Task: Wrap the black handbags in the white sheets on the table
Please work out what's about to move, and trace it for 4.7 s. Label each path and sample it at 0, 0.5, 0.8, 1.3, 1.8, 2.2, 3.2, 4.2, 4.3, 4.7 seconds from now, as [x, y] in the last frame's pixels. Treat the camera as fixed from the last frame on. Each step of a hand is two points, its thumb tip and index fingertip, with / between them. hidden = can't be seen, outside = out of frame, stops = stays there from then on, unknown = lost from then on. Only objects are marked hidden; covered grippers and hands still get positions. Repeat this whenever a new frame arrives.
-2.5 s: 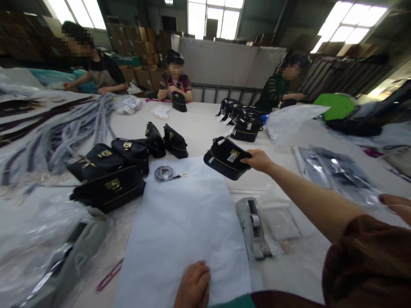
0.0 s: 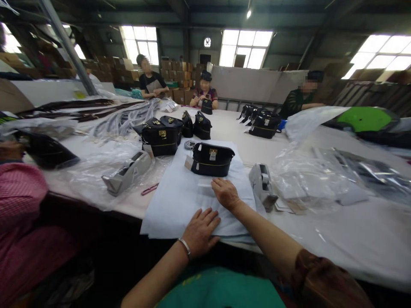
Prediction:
black handbag with gold clasp: [212, 160] [212, 160] [212, 160] [209, 159] [204, 167] [204, 171] [209, 168] [211, 170] stops
left hand: [220, 240]/[222, 221] [217, 223]/[222, 211] [208, 195]/[212, 189] [207, 196]/[211, 189] [205, 197]/[211, 190] [206, 197]/[211, 189] [208, 195]/[210, 191] [216, 166]/[215, 160] stops
right hand: [214, 188]/[211, 186] [213, 192]/[209, 191] [222, 187]/[215, 183] [213, 155]/[213, 142] [211, 170]/[212, 161] [210, 178]/[206, 166] [215, 185]/[209, 169] [214, 187]/[208, 177] [214, 189]/[207, 177] [202, 149]/[201, 147]

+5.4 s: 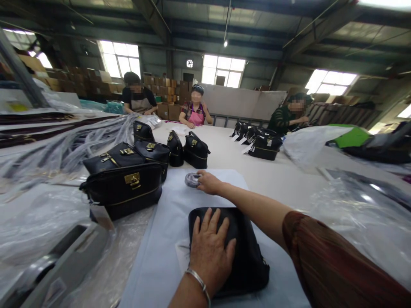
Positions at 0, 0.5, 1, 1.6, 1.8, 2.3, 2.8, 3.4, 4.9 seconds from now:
coiled strap in plastic wrap: [193, 180] [224, 179] [250, 179] stops
large white wrapping sheet: [205, 252] [205, 252] [205, 252] [205, 252] [206, 241] [206, 241] [205, 227] [206, 223] [216, 243]
right hand: [197, 188]/[197, 184] [238, 176]/[239, 174] [213, 179]/[212, 181] [211, 175]/[210, 169] [209, 177]/[208, 170] [210, 176]/[209, 177] [215, 179]/[212, 180] [210, 181]/[206, 181] [227, 247]/[225, 249]

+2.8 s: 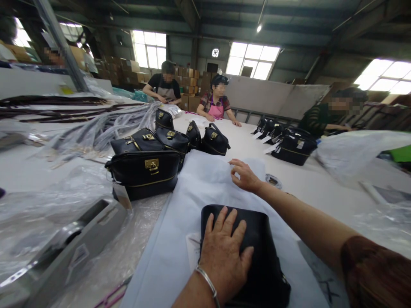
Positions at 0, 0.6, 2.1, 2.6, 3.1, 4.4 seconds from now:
black handbag with gold clasp: [243, 255] [243, 254] [242, 260] [246, 263] [254, 275] [244, 260]
large white wrapping sheet: [215, 222] [217, 219] [225, 238] [220, 253] [220, 247] [220, 248]
left hand: [251, 248]/[248, 222] [250, 248]/[247, 222] [248, 248]/[243, 227] [231, 307]/[227, 280] outside/[235, 283] [205, 216]/[204, 204]
right hand: [233, 176]/[230, 176] [229, 178]/[224, 177] [245, 254]/[242, 255] [256, 307]/[248, 306] outside [235, 266]/[233, 230]

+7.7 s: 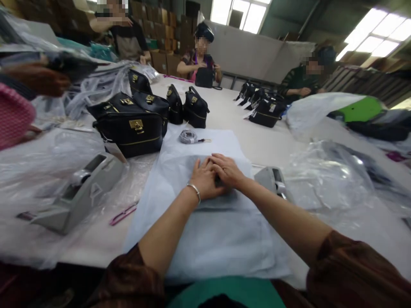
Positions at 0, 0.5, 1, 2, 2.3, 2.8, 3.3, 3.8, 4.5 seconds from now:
large white wrapping sheet: [205, 201] [211, 204] [209, 204] [213, 204] [217, 212] [215, 215] [220, 218] [219, 215] [220, 214]
left hand: [228, 189]/[224, 165] [212, 203]/[208, 173] [182, 200]/[170, 183] [227, 197]/[221, 171] stops
right hand: [214, 164]/[209, 155] [216, 180]/[218, 163] [215, 184]/[219, 164] [242, 255]/[231, 235] [233, 280]/[227, 275] [233, 268]/[230, 270] [236, 264]/[234, 265] [235, 270]/[235, 277] [228, 271]/[223, 268]

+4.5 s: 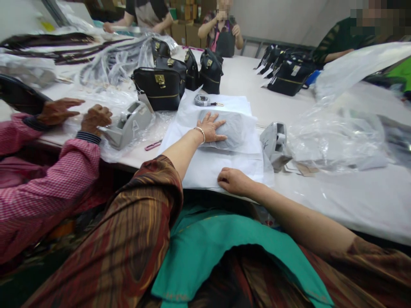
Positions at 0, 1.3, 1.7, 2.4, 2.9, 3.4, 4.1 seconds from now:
large white wrapping sheet: [218, 150] [218, 150] [218, 150] [218, 151] [214, 148] [214, 147] [213, 130]
right hand: [220, 183]/[217, 183] [211, 186]/[212, 186] [206, 188]/[203, 182] [208, 180]/[205, 183] [206, 166]/[203, 152] [223, 130]/[217, 131] [214, 118]/[216, 120]

